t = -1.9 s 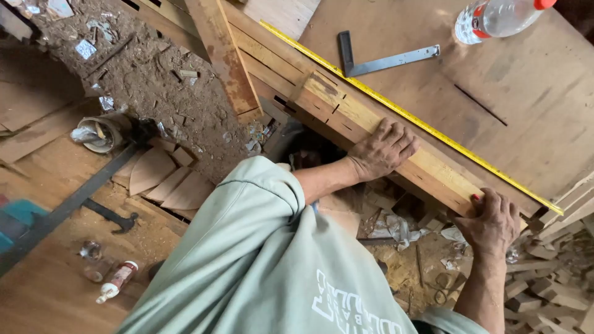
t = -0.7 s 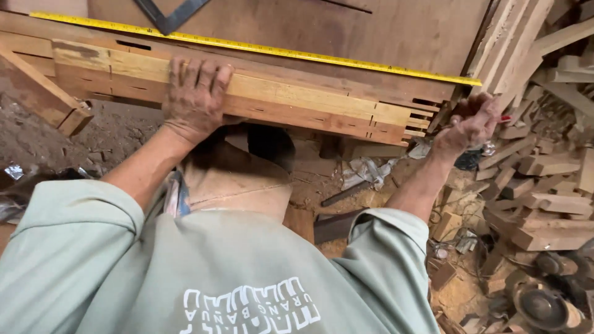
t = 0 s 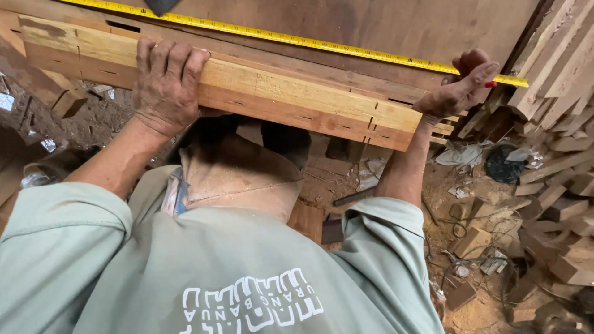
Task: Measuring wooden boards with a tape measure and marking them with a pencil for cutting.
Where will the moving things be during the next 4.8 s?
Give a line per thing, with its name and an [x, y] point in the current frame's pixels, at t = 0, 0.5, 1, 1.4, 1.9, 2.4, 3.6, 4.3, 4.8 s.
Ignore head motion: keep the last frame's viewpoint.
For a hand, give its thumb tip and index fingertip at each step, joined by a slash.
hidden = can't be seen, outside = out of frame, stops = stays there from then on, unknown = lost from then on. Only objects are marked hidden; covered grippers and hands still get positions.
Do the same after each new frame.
short brown wooden board with grooved ends: [28, 74] [28, 74] [28, 74] [28, 74] [28, 74] [28, 74] outside outside outside
red pencil: [490, 84] [484, 85] [496, 91] [396, 93] [289, 96] [286, 95] [241, 83] outside [132, 119]
left hand: [195, 70]/[201, 51] [192, 72]/[200, 51] [192, 72]/[199, 50] [191, 72]/[193, 44] [170, 64]/[166, 43] outside outside outside [118, 71]/[94, 5]
right hand: [493, 70]/[468, 56] [484, 71]/[486, 59] [502, 76]/[476, 57] [441, 82]/[435, 104] [293, 120]/[294, 76] [280, 115]/[286, 70] [211, 104]/[247, 49] outside [128, 107]/[159, 73]

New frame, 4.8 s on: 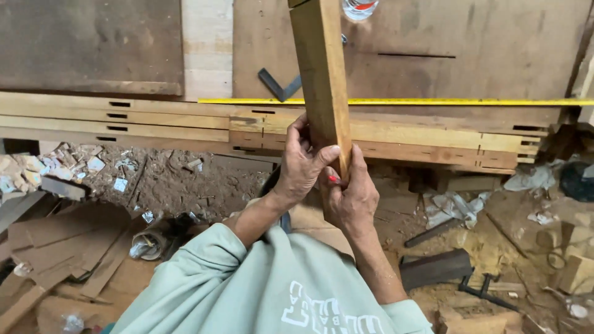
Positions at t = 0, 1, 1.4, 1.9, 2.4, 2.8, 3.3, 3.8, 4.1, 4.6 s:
short brown wooden board with grooved ends: [322, 74] [373, 140] [373, 139] [371, 139] [374, 137] [374, 139] [370, 139] [364, 142] [358, 138] [359, 138]
red pencil: [333, 179] [394, 200] [392, 179] [393, 179] [395, 179] [394, 179] [387, 180] [381, 182] [379, 179] [379, 176]
left hand: [340, 149]/[311, 114] [361, 108]/[359, 105] [357, 97]/[341, 112] [351, 102]/[356, 108] [352, 102]/[354, 108] [351, 102]/[353, 109] [350, 102]/[347, 112] [353, 101]/[351, 112] [357, 99]/[362, 102] [357, 97]/[362, 97]
right hand: [329, 171]/[355, 147] [373, 194]/[385, 175] [374, 183]/[389, 164] [373, 180]/[385, 162] [376, 181]/[391, 164] [376, 181]/[387, 164] [370, 182]/[379, 163] [368, 182]/[378, 163] [367, 179]/[375, 158] [369, 177]/[376, 156]

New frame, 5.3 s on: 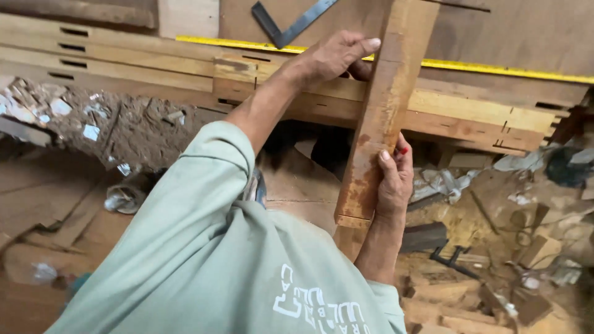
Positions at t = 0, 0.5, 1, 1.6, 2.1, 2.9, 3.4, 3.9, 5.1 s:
short brown wooden board with grooved ends: [387, 107] [373, 105] [368, 110] outside outside outside stops
yellow measuring tape strip: [371, 58] [371, 58] [371, 58] [371, 58] [371, 58] [371, 58] [385, 69] [418, 68] [318, 169]
red pencil: [403, 151] [408, 151] [406, 157] outside [581, 27] [462, 61] [461, 70] [500, 64] [473, 180]
left hand: [377, 42]/[373, 65] [354, 26]/[373, 51] [334, 95]/[326, 56] [342, 111]/[324, 78] [325, 107]/[328, 81] [326, 118]/[326, 82] [324, 114]/[328, 80] [340, 135]/[330, 71] [146, 148]/[172, 122]
right hand: [384, 154]/[397, 131] [387, 154]/[400, 136] [374, 158]/[379, 148] outside [584, 25]/outside [450, 77]/[465, 52] [458, 80]/[462, 71] [495, 72]/[492, 74] [451, 188]/[461, 185]

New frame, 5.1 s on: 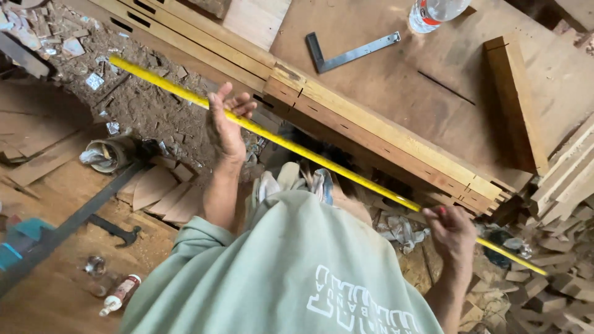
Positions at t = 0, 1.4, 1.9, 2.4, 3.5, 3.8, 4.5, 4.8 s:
yellow measuring tape strip: [329, 165] [290, 159] [312, 168] [361, 182] [380, 124] [374, 116] [372, 114] [370, 113]
red pencil: [442, 212] [320, 193] [343, 193] [378, 196] [431, 156] [432, 151] [426, 147] [426, 146]
left hand: [206, 96]/[229, 86] [280, 111]/[285, 126] [249, 93]/[246, 89] [270, 95]/[260, 75] [278, 72]/[278, 66] stops
right hand: [424, 215]/[432, 214] [308, 199]/[306, 197] [334, 198]/[336, 200] [371, 200]/[376, 209] [425, 158]/[427, 164] [425, 150]/[428, 160] [420, 148]/[423, 154] [422, 150]/[422, 151]

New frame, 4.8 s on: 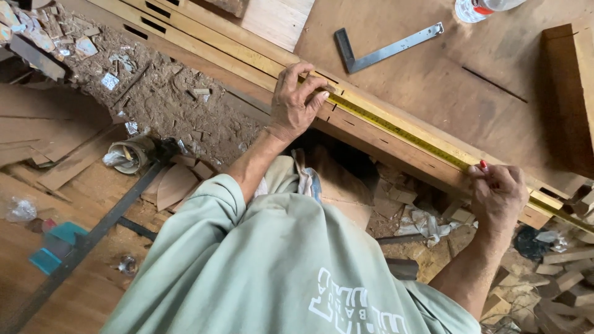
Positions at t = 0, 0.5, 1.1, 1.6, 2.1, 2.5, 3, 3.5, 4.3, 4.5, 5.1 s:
short brown wooden board with grooved ends: [573, 95] [573, 95] [573, 95] [573, 95] [573, 95] [573, 95] [573, 95] [573, 95] [573, 95] [573, 95] outside
yellow measuring tape strip: [441, 154] [442, 154] [448, 158] [450, 162] [448, 162] [447, 161] [462, 163] [531, 176] [531, 132] [487, 87] [487, 87]
red pencil: [484, 166] [484, 165] [482, 163] [477, 166] [480, 166] [483, 167] [496, 171] [570, 187] hidden hidden outside
left hand: [328, 94]/[324, 83] [330, 95]/[326, 83] [329, 91]/[323, 79] [329, 92]/[325, 80] [329, 90]/[324, 79] [329, 89]/[324, 79] [324, 91]/[301, 53] [372, 140]/[359, 99] [409, 159]/[379, 133] [401, 161]/[375, 137] [372, 166]/[346, 145]
right hand: [479, 170]/[479, 171] [479, 168]/[480, 173] [475, 166]/[478, 170] [471, 169]/[475, 174] [472, 169]/[477, 179] [473, 169]/[478, 181] [491, 175]/[493, 182] [560, 189]/[561, 199] [554, 90]/[577, 86] [562, 114]/outside outside

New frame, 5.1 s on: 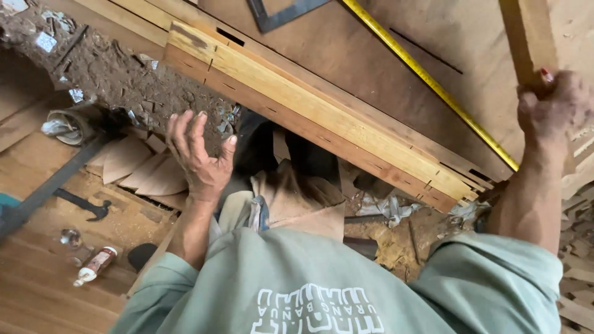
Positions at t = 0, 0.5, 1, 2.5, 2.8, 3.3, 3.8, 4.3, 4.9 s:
short brown wooden board with grooved ends: [538, 60] [382, 143] [33, 32] outside outside outside outside outside [177, 38]
red pencil: [545, 75] [483, 203] [268, 126] [240, 107] [238, 108] [234, 105] [237, 105] [233, 104] [252, 130]
left hand: [233, 139]/[204, 114] [285, 179]/[287, 142] [196, 116]/[204, 103] [176, 100]/[178, 69] [178, 101]/[180, 70] [181, 100]/[183, 71] stops
right hand: [528, 87]/[546, 82] [453, 165]/[477, 158] [259, 119]/[274, 103] [225, 96]/[244, 82] [224, 96]/[243, 82] [219, 95]/[239, 80] [222, 97]/[242, 82] [217, 95]/[238, 82] [242, 108]/[250, 98]

